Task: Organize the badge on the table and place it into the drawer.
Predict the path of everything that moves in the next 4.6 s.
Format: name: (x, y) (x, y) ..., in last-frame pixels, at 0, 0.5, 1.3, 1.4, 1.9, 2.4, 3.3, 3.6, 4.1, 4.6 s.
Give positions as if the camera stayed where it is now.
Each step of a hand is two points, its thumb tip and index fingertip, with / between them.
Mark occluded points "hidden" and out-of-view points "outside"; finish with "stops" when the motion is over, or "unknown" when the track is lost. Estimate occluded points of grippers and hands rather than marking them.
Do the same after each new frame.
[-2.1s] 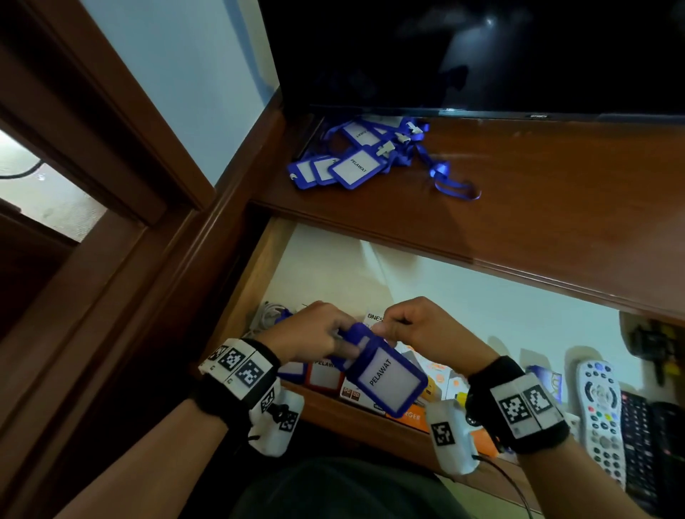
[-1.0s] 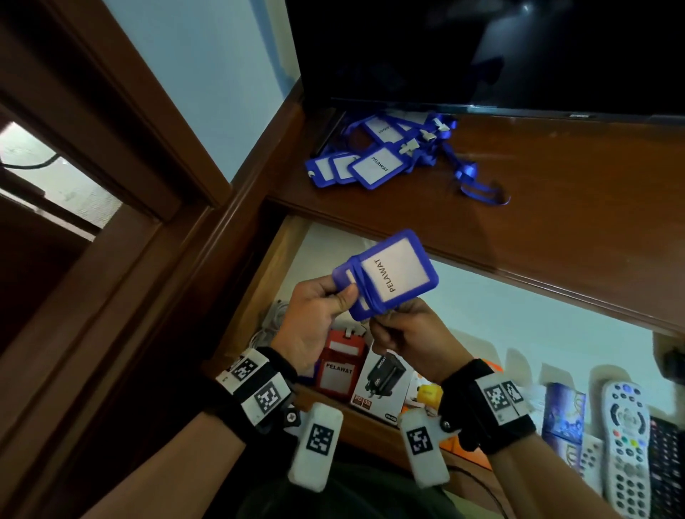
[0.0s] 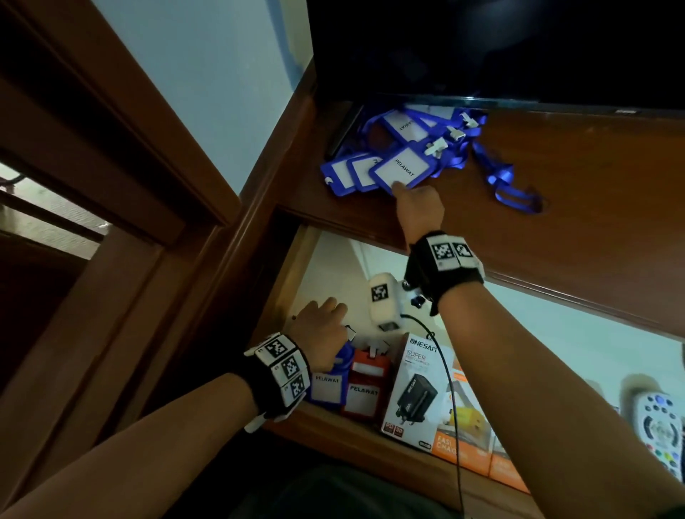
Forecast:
blue PELAWAT badge with lanyard: (330, 379) (327, 384) (349, 393) stops
blue PELAWAT badge with lanyard: (404, 169) (406, 171) (466, 267) (457, 287) (456, 345) (410, 337) (423, 296) (429, 309) (448, 354) (461, 353)
left hand: (333, 353)/(334, 337) (331, 361)/(349, 343) (387, 327)/(394, 298) (423, 294)/(428, 284) (464, 333)/(476, 294) (414, 325)/(433, 295) (414, 281)/(405, 257) (414, 287)/(401, 257) (406, 303)/(427, 304) (425, 330)/(435, 319)
right hand: (394, 183)/(397, 201) (401, 186)/(394, 188) (470, 297)/(465, 287) (464, 315)/(458, 303) (521, 296)/(494, 290) (512, 294)/(502, 261) (455, 312)/(446, 341) (451, 323)/(443, 337) (471, 352)/(459, 356) (482, 344)/(475, 350)

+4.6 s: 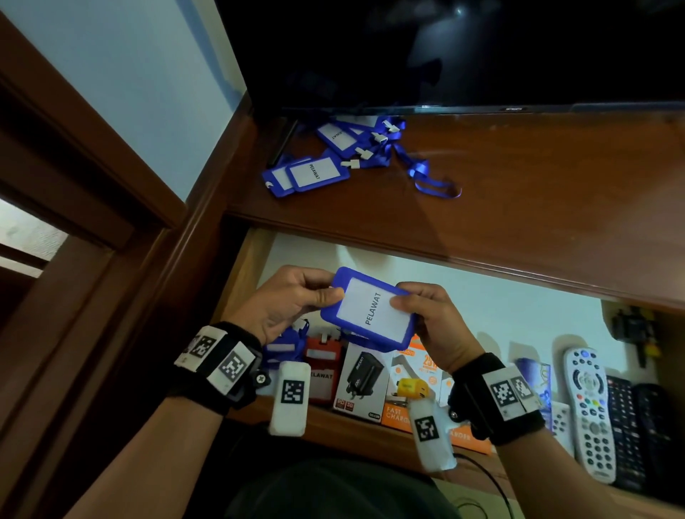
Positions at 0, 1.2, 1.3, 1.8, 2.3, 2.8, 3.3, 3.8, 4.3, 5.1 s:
blue PELAWAT badge with lanyard: (370, 308) (350, 259) (351, 258) (371, 339) (383, 304) (345, 293) (381, 361) (386, 283) (337, 327) (310, 370)
left hand: (341, 294)/(351, 285) (328, 278)/(329, 270) (332, 276)/(331, 268) (353, 329)/(344, 329) (349, 307)/(362, 292) (323, 298)/(324, 293) (350, 344)/(357, 339) (357, 293)/(366, 274) (316, 315)/(315, 315) (322, 350)/(318, 343)
right hand: (391, 301)/(385, 306) (371, 310)/(370, 332) (362, 318)/(359, 336) (384, 303)/(388, 312) (378, 311)/(388, 324) (339, 326)/(344, 346) (374, 313)/(384, 334) (368, 300)/(367, 307) (395, 307)/(387, 324) (313, 194)/(336, 197)

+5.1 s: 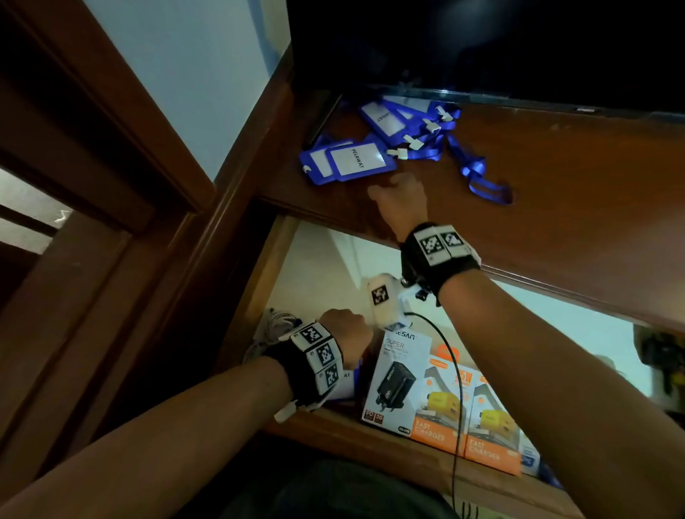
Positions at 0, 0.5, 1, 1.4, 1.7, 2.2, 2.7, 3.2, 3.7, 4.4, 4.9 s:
blue PELAWAT badge with lanyard: (359, 159) (354, 156) (382, 192) (433, 267) (455, 333) (480, 363) (424, 269) (526, 367) (480, 344) (387, 400) (401, 418)
left hand: (353, 357)/(349, 349) (349, 355)/(351, 334) (352, 353)/(358, 327) (368, 260)/(384, 280) (456, 314)/(464, 302) (467, 332)/(486, 317) (427, 257)/(435, 234) (527, 341)/(555, 325) (470, 314)/(458, 284) (370, 360)/(389, 348) (373, 392)/(387, 383)
right hand: (362, 186)/(380, 190) (363, 202)/(361, 162) (386, 189)/(388, 187) (440, 269)/(438, 252) (471, 324)/(459, 314) (682, 285)/(649, 253) (612, 319)/(608, 307) (594, 307)/(526, 323) (496, 338)/(486, 322) (390, 380)/(392, 379) (388, 383)/(406, 404)

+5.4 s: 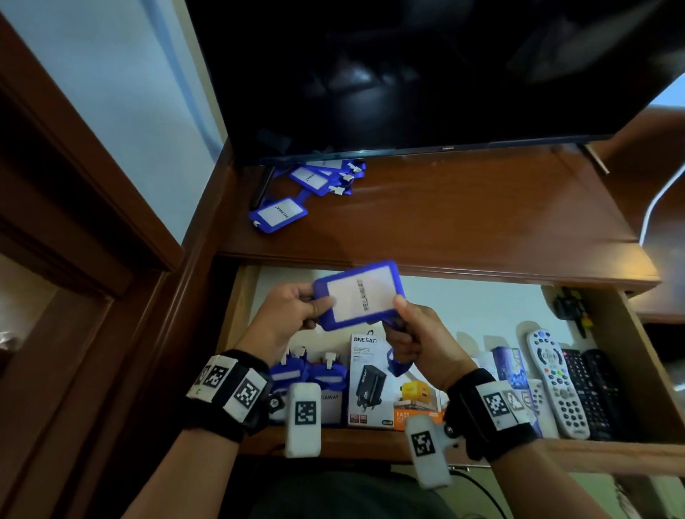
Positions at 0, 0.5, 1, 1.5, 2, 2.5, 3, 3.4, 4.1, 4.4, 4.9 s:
blue PELAWAT badge with lanyard: (359, 295) (369, 305) (373, 373) (375, 304) (350, 295) (374, 367) (373, 296) (371, 299) (293, 386) (292, 389) (287, 394)
left hand: (329, 301)/(336, 295) (349, 302)/(350, 295) (347, 350)/(356, 348) (340, 306)/(351, 293) (326, 300)/(332, 290) (343, 348)/(357, 343) (343, 300)/(355, 281) (339, 305)/(353, 293) (280, 358)/(272, 364) (287, 360)/(286, 358) (288, 369)/(288, 345)
right hand: (392, 291)/(375, 318) (366, 324)/(368, 335) (366, 346)/(377, 344) (373, 317)/(379, 324) (347, 325)/(352, 343) (363, 314)/(375, 333) (364, 306)/(366, 313) (358, 311)/(357, 323) (355, 280)/(350, 289) (306, 251)/(301, 253) (270, 247)/(273, 206)

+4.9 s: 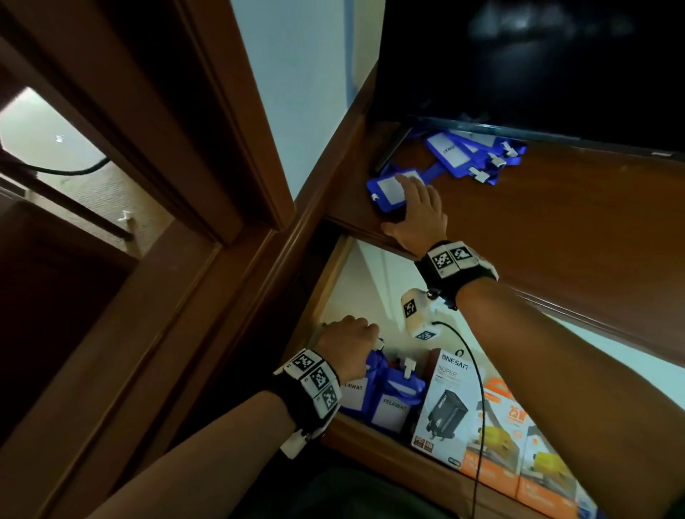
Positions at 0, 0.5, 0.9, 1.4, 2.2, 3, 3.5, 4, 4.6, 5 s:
blue PELAWAT badge with lanyard: (397, 189) (438, 252) (469, 306) (497, 324) (481, 375) (502, 355) (507, 385) (483, 349) (467, 306) (470, 379)
left hand: (366, 364)/(372, 339) (379, 311)/(377, 309) (480, 310)/(467, 327) (491, 309)/(494, 310) (494, 350)/(508, 274) (486, 317)/(490, 290) (488, 372)/(487, 364) (457, 333)/(456, 331) (441, 295)/(434, 299) (447, 356)/(437, 354)
right hand: (383, 227)/(400, 178) (436, 273)/(443, 247) (482, 322)/(480, 300) (492, 349)/(495, 312) (524, 329)/(512, 312) (511, 357)/(500, 368) (505, 364)/(537, 395) (512, 334)/(523, 380) (475, 354)/(469, 379) (472, 341)/(486, 362)

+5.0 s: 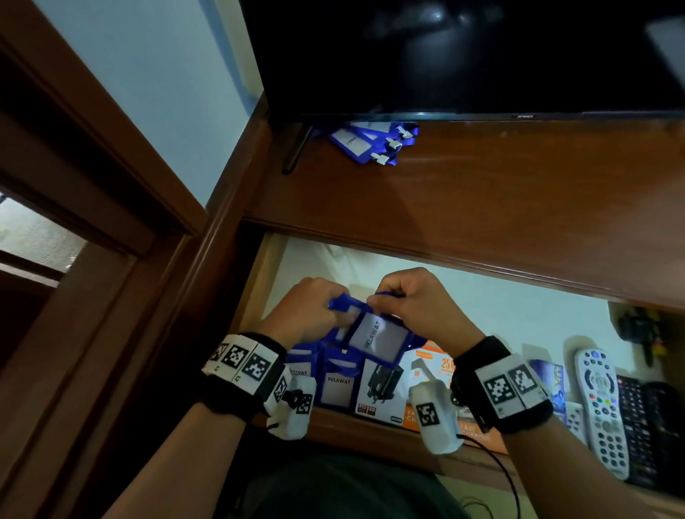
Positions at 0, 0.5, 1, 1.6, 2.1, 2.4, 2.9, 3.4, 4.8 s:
blue PELAWAT badge with lanyard: (370, 332) (370, 323) (323, 273) (349, 355) (333, 287) (327, 300) (313, 368) (319, 362) (323, 372)
blue PELAWAT badge with lanyard: (352, 143) (352, 143) (352, 143) (352, 143) (352, 143) (352, 143) (352, 143) (352, 143) (374, 196)
blue PELAWAT badge with lanyard: (371, 128) (371, 128) (371, 128) (371, 128) (371, 128) (371, 128) (371, 128) (371, 128) (380, 168)
left hand: (354, 318)/(345, 318) (344, 309)/(350, 310) (307, 273)/(311, 275) (335, 332)/(330, 332) (315, 289)/(323, 280) (309, 298)/(316, 296) (326, 347)/(322, 343) (344, 363)/(332, 340) (335, 273)/(336, 258)
right hand: (368, 298)/(379, 313) (361, 306)/(368, 315) (333, 307)/(337, 332) (344, 302)/(359, 321) (337, 299)/(344, 307) (338, 314)/(338, 325) (391, 249)/(380, 252) (358, 184)/(361, 166) (412, 203)/(402, 201)

